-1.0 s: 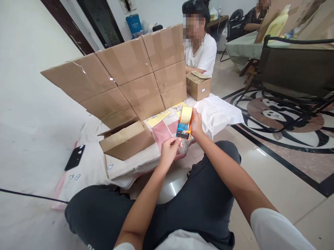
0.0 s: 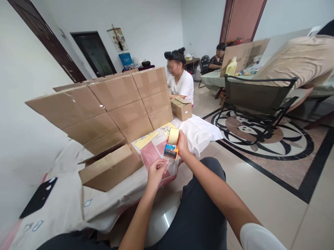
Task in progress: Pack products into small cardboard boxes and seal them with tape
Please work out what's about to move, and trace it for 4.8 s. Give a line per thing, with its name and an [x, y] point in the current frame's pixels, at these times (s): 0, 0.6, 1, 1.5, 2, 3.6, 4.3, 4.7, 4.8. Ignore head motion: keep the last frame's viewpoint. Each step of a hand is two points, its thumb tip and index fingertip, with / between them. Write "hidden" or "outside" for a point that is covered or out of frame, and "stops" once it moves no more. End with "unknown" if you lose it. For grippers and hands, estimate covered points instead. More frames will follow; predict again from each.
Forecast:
orange and blue tape dispenser: [172, 143] [174, 142] [173, 142] [171, 149] hidden [152, 149] [152, 149] [166, 138] [168, 139]
strip of clear tape: hidden hidden hidden hidden [165, 174] [119, 145] [118, 151] stops
left hand: [170, 160]/[167, 166] [172, 160]/[169, 163] [168, 160]/[163, 161] [170, 163]/[169, 167] [167, 167]/[166, 172] [110, 168]/[108, 159] [115, 166]/[119, 152] [119, 164]/[125, 155] [119, 164]/[125, 155]

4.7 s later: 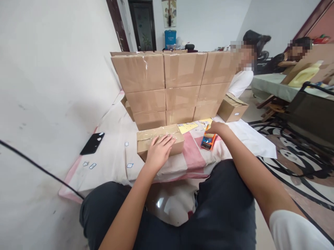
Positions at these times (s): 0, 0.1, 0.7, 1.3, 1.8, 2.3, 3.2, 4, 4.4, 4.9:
orange and blue tape dispenser: [210, 137] [210, 138] [232, 136] stops
small cardboard box: [160, 142] [160, 142] [160, 142] [160, 142] [160, 142] [160, 142] [158, 150] [155, 150] [162, 147] [164, 149]
small white label sticker: hidden hidden hidden [212, 124] [198, 130] [192, 138] [181, 154] hidden hidden hidden
left hand: [169, 147]/[176, 140] [169, 147]/[176, 140] [170, 149]/[176, 142] [170, 148]/[177, 142] [167, 152]/[175, 145] [165, 152]/[173, 147] [176, 165]/[170, 150] [172, 166]/[159, 154] [181, 166]/[167, 149] [183, 167]/[170, 153]
right hand: [203, 130]/[209, 124] [208, 136]/[211, 130] [225, 124]/[227, 115] [214, 124]/[212, 125] [198, 131]/[197, 131] [183, 147]/[184, 149] [180, 157]/[178, 145] [176, 163]/[177, 155] [180, 164]/[182, 155] [181, 165]/[183, 155]

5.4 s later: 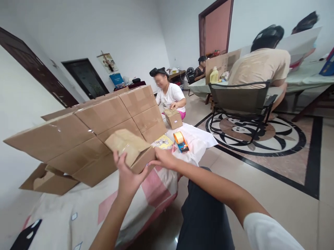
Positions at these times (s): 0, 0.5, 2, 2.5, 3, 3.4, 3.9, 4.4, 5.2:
small cardboard box: [130, 149] [199, 126] [175, 120] stops
small cardboard box: hidden hidden [25, 186] [1, 215] [111, 180] [108, 176] [107, 178] [105, 178] [101, 184]
white and brown snack packets: hidden hidden hidden hidden [65, 178] [65, 178] [65, 178] [65, 178] [33, 188]
left hand: [148, 165]/[128, 152] [205, 133]/[195, 122] [133, 214]/[135, 211] [132, 224]/[134, 219] [115, 234]/[112, 238] [95, 237]/[90, 240] outside outside [71, 174]/[71, 172]
right hand: [148, 164]/[153, 154] [206, 133]/[210, 124] [29, 192]/[27, 188] [24, 192]/[19, 195] [119, 164]/[120, 161] [120, 177]/[118, 162] [122, 182]/[120, 164] [117, 185]/[119, 165] [124, 180]/[119, 167]

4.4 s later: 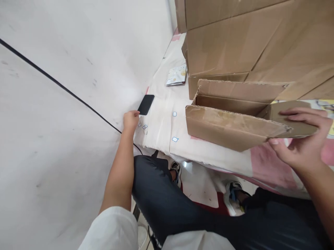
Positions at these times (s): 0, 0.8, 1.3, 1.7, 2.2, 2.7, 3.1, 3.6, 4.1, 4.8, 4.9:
small cardboard box: [237, 117] [228, 116] [240, 129] [247, 161] [292, 182] [302, 197] [286, 204] [272, 193] [242, 161] [254, 167] [254, 167]
white and brown snack packets: [176, 75] [164, 69] [150, 62] [289, 102] [271, 146] [266, 157] hidden hidden hidden hidden hidden
left hand: [142, 112]/[140, 113] [181, 74]/[179, 71] [115, 57]/[141, 49] unknown
right hand: [258, 144]/[287, 119] [263, 142]/[282, 122] [265, 144]/[286, 138] [270, 164]/[292, 162] [299, 168]/[326, 171] [316, 174]/outside outside/[302, 161] outside/[277, 155] [294, 138]/[332, 109] outside outside

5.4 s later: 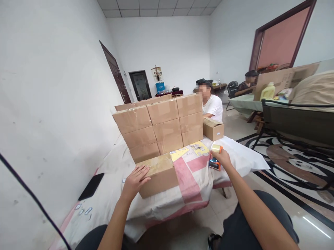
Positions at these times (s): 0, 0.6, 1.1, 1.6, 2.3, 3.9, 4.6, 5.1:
orange and blue tape dispenser: [216, 156] [200, 155] [203, 166] [205, 158] [205, 153] [196, 161] stops
left hand: [148, 178]/[150, 169] [157, 175]/[159, 172] [195, 148]/[196, 150] [196, 158]/[199, 166] [205, 172]/[208, 177] [197, 177]/[196, 183] [196, 177]/[196, 185] [196, 177]/[195, 186]
right hand: [212, 151]/[214, 152] [206, 147]/[200, 149] [212, 156]/[206, 159] [211, 142]/[203, 146] [215, 139]/[210, 143] [202, 149]/[197, 154] [199, 151]/[197, 156] [199, 152]/[196, 157]

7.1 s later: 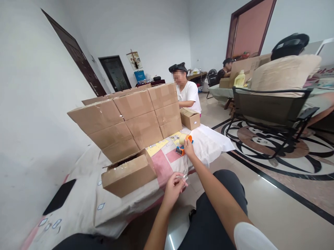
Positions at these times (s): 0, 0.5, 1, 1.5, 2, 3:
strip of clear tape: [183, 178] [166, 171] [161, 169] [140, 149] [135, 159] [137, 158]
left hand: [186, 178]/[183, 177] [170, 172]/[165, 166] [163, 170]/[160, 166] [142, 166]/[131, 154] [140, 175]/[138, 160] [140, 174]/[140, 162]
right hand: [184, 137]/[185, 141] [165, 164]/[166, 163] [161, 170]/[160, 171] [142, 147]/[144, 151] [138, 158]/[140, 158] unknown

